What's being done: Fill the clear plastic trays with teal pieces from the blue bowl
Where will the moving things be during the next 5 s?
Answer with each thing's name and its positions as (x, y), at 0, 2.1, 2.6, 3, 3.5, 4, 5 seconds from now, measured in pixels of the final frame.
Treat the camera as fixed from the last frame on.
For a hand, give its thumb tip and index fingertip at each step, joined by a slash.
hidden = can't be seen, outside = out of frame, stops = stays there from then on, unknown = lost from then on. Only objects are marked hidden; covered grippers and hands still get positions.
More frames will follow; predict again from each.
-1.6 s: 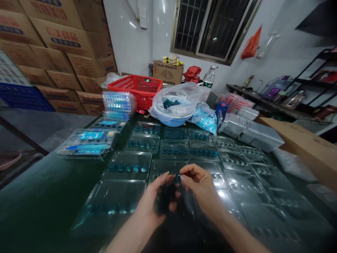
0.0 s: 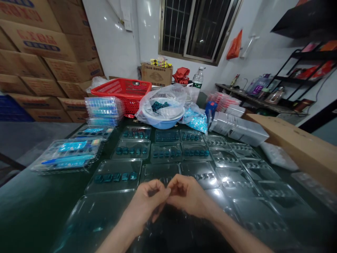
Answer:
handful of teal pieces: (154, 200) hidden hidden (154, 188) (146, 189) (149, 193) (148, 195)
teal plastic piece: (169, 191) (203, 133) (201, 134) (199, 136) stops
right hand: (169, 200)/(170, 194) (202, 132)/(203, 131) (200, 134)/(201, 133) (200, 134)/(201, 132) (151, 211)/(147, 204) (161, 191)/(160, 193) (160, 190)/(160, 183)

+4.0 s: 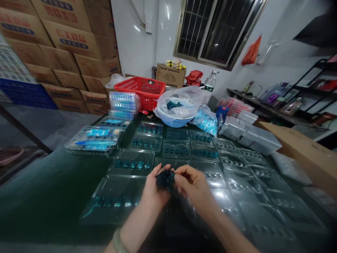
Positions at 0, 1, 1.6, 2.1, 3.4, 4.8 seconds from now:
handful of teal pieces: (163, 179) (163, 180) (169, 185) (160, 210) (106, 201) (135, 200)
teal plastic piece: (172, 176) (172, 174) (181, 185) (175, 199) (137, 170) (157, 172)
left hand: (164, 165)/(168, 167) (174, 176)/(172, 178) (181, 186)/(178, 187) (173, 192)/(173, 193) (118, 179)/(122, 180) (144, 177)/(149, 183)
right hand: (177, 177)/(175, 179) (175, 176)/(174, 171) (185, 185)/(187, 192) (180, 205)/(176, 201) (141, 167)/(138, 170) (164, 174)/(163, 171)

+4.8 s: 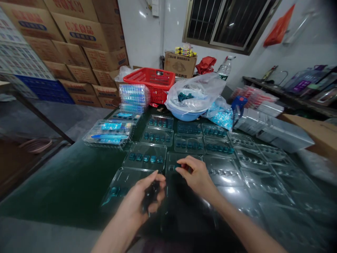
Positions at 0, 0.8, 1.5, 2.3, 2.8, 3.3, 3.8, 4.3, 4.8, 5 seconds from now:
handful of teal pieces: (151, 195) (146, 177) (153, 190) (153, 199) (156, 201) (161, 212) (166, 220) (146, 199) (148, 195) (145, 194)
teal plastic piece: hidden hidden (170, 172) (169, 193) (172, 192) (172, 197) (179, 203) (178, 166) stops
left hand: (158, 173)/(164, 178) (146, 164)/(153, 163) (160, 172)/(162, 168) (168, 195)/(172, 198) (173, 196)/(177, 200) (170, 196)/(171, 192) (179, 201)/(176, 197) (154, 178)/(160, 186) (154, 174)/(160, 180) (152, 174)/(158, 179)
right hand: (178, 169)/(176, 167) (163, 188)/(160, 181) (176, 173)/(173, 176) (173, 197)/(171, 198) (178, 194)/(174, 199) (177, 209)/(172, 196) (186, 209)/(181, 202) (179, 166)/(180, 165) (178, 170)/(178, 167) (184, 166)/(181, 162)

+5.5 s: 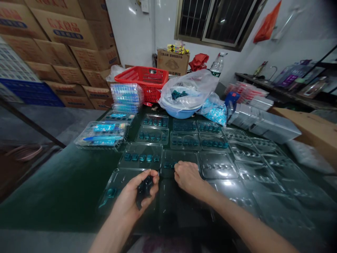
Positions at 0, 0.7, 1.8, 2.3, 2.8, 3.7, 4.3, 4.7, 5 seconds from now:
handful of teal pieces: (144, 190) hidden hidden (165, 178) (165, 184) (163, 197) (158, 191) (155, 200) (158, 203)
left hand: (151, 171)/(157, 174) (179, 164)/(180, 165) (184, 162)/(182, 159) (172, 165)/(174, 164) unknown
right hand: (179, 171)/(179, 175) (193, 187)/(187, 183) (199, 170)/(192, 172) (223, 166)/(215, 162) (261, 34)/(258, 29) (173, 180)/(170, 178) (179, 185)/(177, 190) (180, 178)/(177, 187) (177, 185)/(175, 176)

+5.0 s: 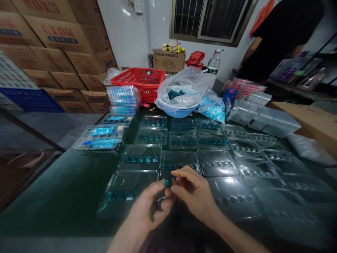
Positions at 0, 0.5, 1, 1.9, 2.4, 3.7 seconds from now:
handful of teal pieces: (157, 204) (162, 182) (151, 171) (168, 209) (165, 218) (158, 203)
teal plastic piece: (168, 182) (230, 126) (209, 66) hidden hidden hidden
teal plastic piece: hidden hidden hidden (178, 185) (179, 189) (182, 166)
left hand: (167, 182)/(168, 188) (165, 171)/(171, 172) (156, 156)/(160, 159) (175, 183)/(180, 180) (176, 189)/(178, 190) (166, 181)/(173, 179)
right hand: (175, 185)/(173, 175) (228, 132)/(233, 124) (210, 67)/(211, 69) (183, 183)/(184, 188) (182, 186)/(182, 190) (189, 174)/(187, 171)

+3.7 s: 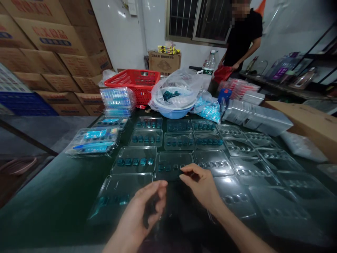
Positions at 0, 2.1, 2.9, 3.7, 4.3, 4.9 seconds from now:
handful of teal pieces: (151, 207) (153, 175) (159, 198) (160, 213) (162, 196) (165, 201)
teal plastic piece: hidden hidden (169, 177) (173, 189) (176, 191) (184, 193)
left hand: (159, 184)/(166, 182) (155, 164)/(156, 162) (165, 176)/(164, 173) (172, 189)/(171, 194) (177, 193)/(176, 193) (182, 203)/(183, 204)
right hand: (182, 176)/(181, 173) (199, 65)/(199, 66) (173, 180)/(174, 181) (177, 198)/(176, 187) (182, 198)/(180, 195) (189, 194)/(189, 196)

